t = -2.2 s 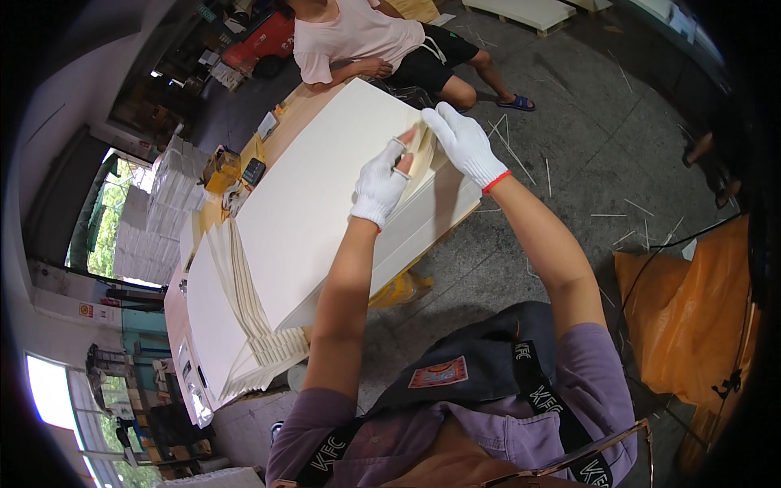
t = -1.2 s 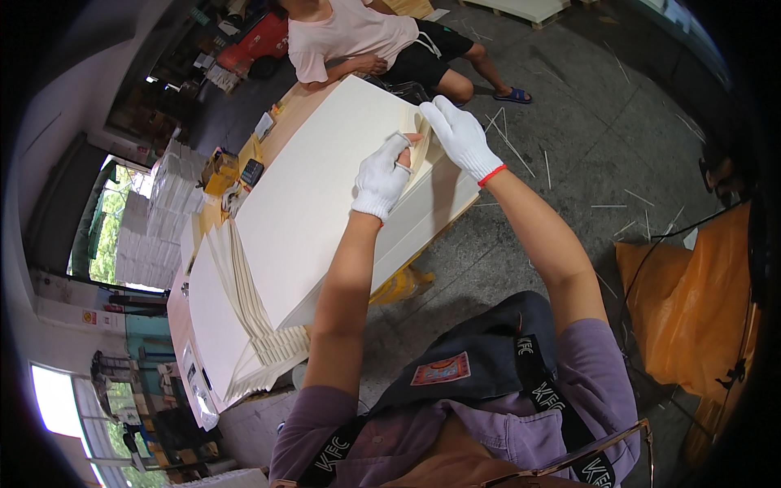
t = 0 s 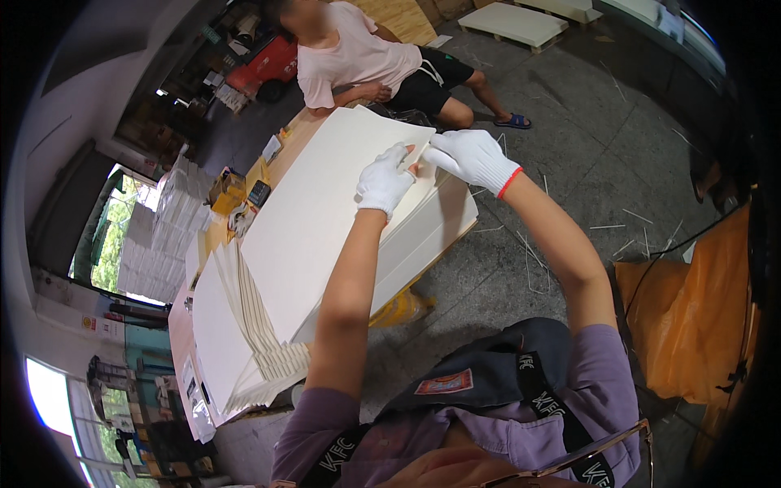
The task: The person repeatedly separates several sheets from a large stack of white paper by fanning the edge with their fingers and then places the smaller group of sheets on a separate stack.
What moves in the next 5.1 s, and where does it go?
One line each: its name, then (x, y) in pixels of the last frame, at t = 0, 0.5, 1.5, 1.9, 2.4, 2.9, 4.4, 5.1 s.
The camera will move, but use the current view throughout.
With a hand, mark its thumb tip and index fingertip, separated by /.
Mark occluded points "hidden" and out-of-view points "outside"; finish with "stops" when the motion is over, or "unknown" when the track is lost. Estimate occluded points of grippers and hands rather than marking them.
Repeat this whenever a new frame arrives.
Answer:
left hand: (414, 169)/(410, 150) (416, 184)/(415, 167) (413, 181)/(417, 162) (419, 182)/(421, 161) (423, 186)/(423, 164) (417, 185)/(422, 157) (418, 191)/(413, 169) (416, 192)/(416, 171)
right hand: (429, 158)/(441, 150) (430, 142)/(434, 142) (431, 145)/(438, 149) (432, 145)/(438, 148) (433, 146)/(438, 149) (443, 154)/(460, 157) (429, 146)/(434, 154) (430, 145)/(434, 154)

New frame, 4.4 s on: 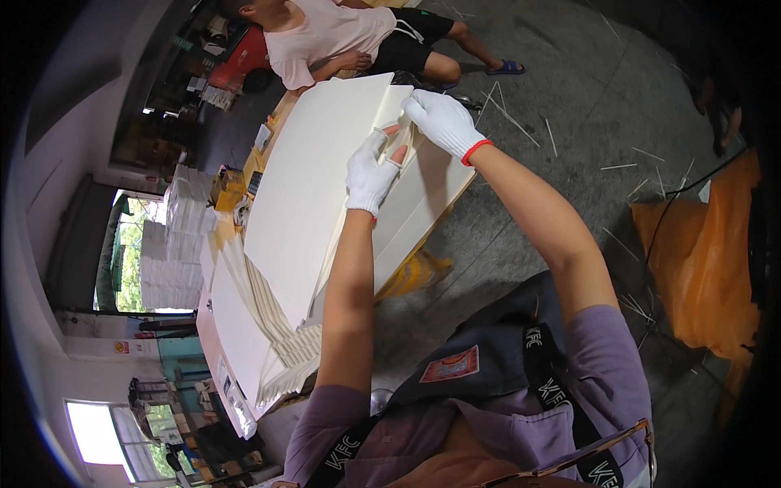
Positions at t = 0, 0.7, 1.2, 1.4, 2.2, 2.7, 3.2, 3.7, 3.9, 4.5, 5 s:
bundle of white paper sheets: (310, 185) (311, 184) (311, 181) (310, 182) (311, 180) (311, 179) (304, 193) (283, 237) (277, 285) (245, 328) (202, 335)
left hand: (404, 151)/(395, 129) (403, 152)/(400, 130) (388, 144)/(396, 123) (391, 144)/(401, 128) (404, 151)/(398, 129) (388, 143)/(396, 122) (387, 170)/(357, 139) (349, 300)/(358, 280) (319, 315)/(340, 291) (266, 374)/(260, 365) (236, 379)/(236, 366)
right hand: (406, 102)/(416, 110) (407, 101)/(415, 109) (417, 121)/(431, 112) (402, 109)/(411, 107) (406, 103)/(420, 112) (407, 105)/(418, 113) (381, 135)/(377, 148) (370, 192)/(374, 195) (444, 185)/(447, 183) (342, 192)/(335, 175) (237, 336)/(249, 323)

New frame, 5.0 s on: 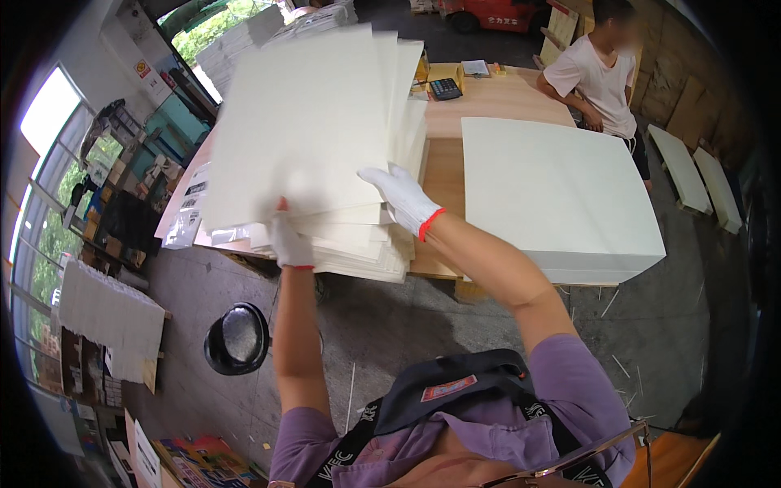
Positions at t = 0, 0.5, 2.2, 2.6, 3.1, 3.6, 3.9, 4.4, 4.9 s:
bundle of white paper sheets: (311, 128) (334, 164) (448, 164) stops
bundle of white paper sheets: (555, 181) (555, 181) (581, 188) stops
left hand: (278, 205)/(288, 193) (295, 225)/(300, 217) (623, 234)/(627, 218) (628, 232)/(631, 215) (624, 237)/(630, 218) (629, 223)/(636, 216) (627, 237)/(630, 221) (626, 236)/(630, 219) (630, 223)/(637, 219)
right hand: (366, 175)/(373, 177) (375, 199)/(375, 201) (661, 217)/(650, 220) (659, 217)/(648, 221) (657, 217)/(647, 220) (657, 216)/(648, 222) (657, 218)/(648, 220) (659, 218)/(649, 223) (659, 219)/(650, 230)

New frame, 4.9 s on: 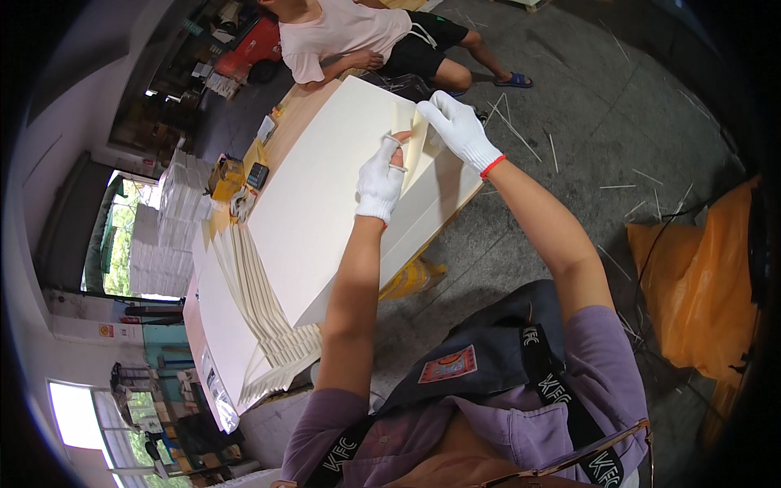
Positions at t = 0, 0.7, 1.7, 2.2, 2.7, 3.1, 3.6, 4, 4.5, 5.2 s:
left hand: (399, 150)/(407, 133) (417, 165)/(412, 128) (418, 153)/(411, 134) (417, 151)/(414, 130) (414, 150)/(411, 128) (422, 155)/(420, 134) (415, 150)/(421, 132) (424, 159)/(427, 131) (419, 146)/(413, 131) (423, 157)/(417, 136)
right hand: (421, 105)/(436, 117) (436, 120)/(462, 122) (423, 107)/(425, 109) (424, 109)/(429, 109) (423, 110)/(431, 111) (426, 110)/(430, 109) (425, 109)/(433, 110) (431, 113)/(437, 108) (441, 137)/(455, 125) (431, 109)/(432, 112)

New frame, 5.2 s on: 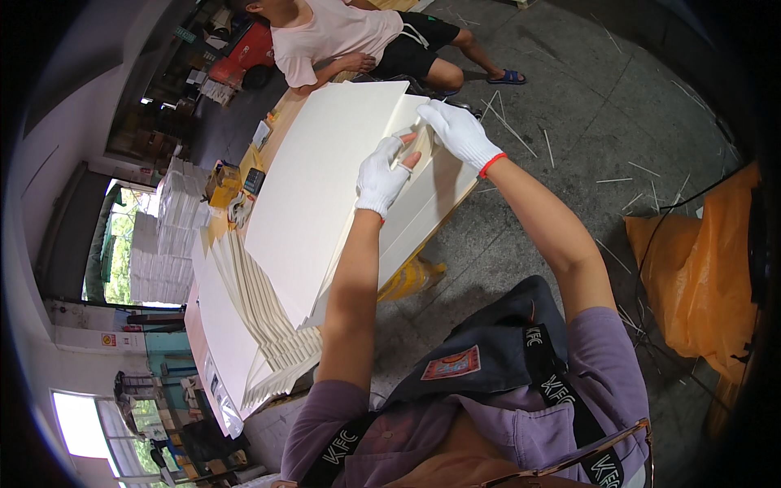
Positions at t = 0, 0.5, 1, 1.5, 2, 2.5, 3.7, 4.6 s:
bundle of white paper sheets: (314, 190) (315, 190) (315, 189) (316, 189) (317, 186) (306, 201) (222, 317) (215, 338)
left hand: (416, 157)/(410, 136) (413, 153)/(413, 132) (408, 149)/(411, 130) (415, 154)/(417, 133) (417, 155)/(423, 132) (395, 213)/(389, 192) (241, 390)/(228, 378) (244, 374)/(247, 366)
right hand: (423, 109)/(425, 112) (422, 112)/(430, 114) (424, 113)/(429, 111) (424, 113)/(429, 111) (426, 114)/(434, 117) (380, 169)/(378, 173) (287, 218)/(284, 199) (244, 316)/(254, 316)

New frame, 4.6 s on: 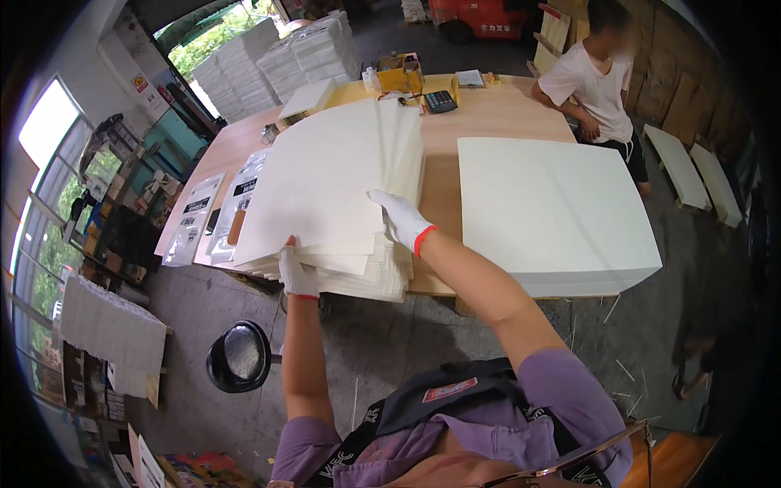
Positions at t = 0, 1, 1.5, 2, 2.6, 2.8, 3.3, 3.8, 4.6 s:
bundle of white paper sheets: (323, 183) (356, 175) stops
left hand: (285, 241)/(292, 235) (614, 238)/(620, 229) (614, 240)/(622, 233) (622, 248)/(625, 231) (622, 250)/(626, 233) (622, 243)/(626, 230) (624, 252)/(628, 236) (625, 249)/(631, 236) (623, 255)/(638, 239)
right hand: (369, 195)/(371, 205) (641, 250)/(644, 259) (652, 223)/(643, 234) (655, 230)/(644, 234) (650, 230)/(643, 232) (650, 230)/(642, 233) (651, 231)/(644, 234) (651, 232)/(644, 234) (648, 249)/(647, 259)

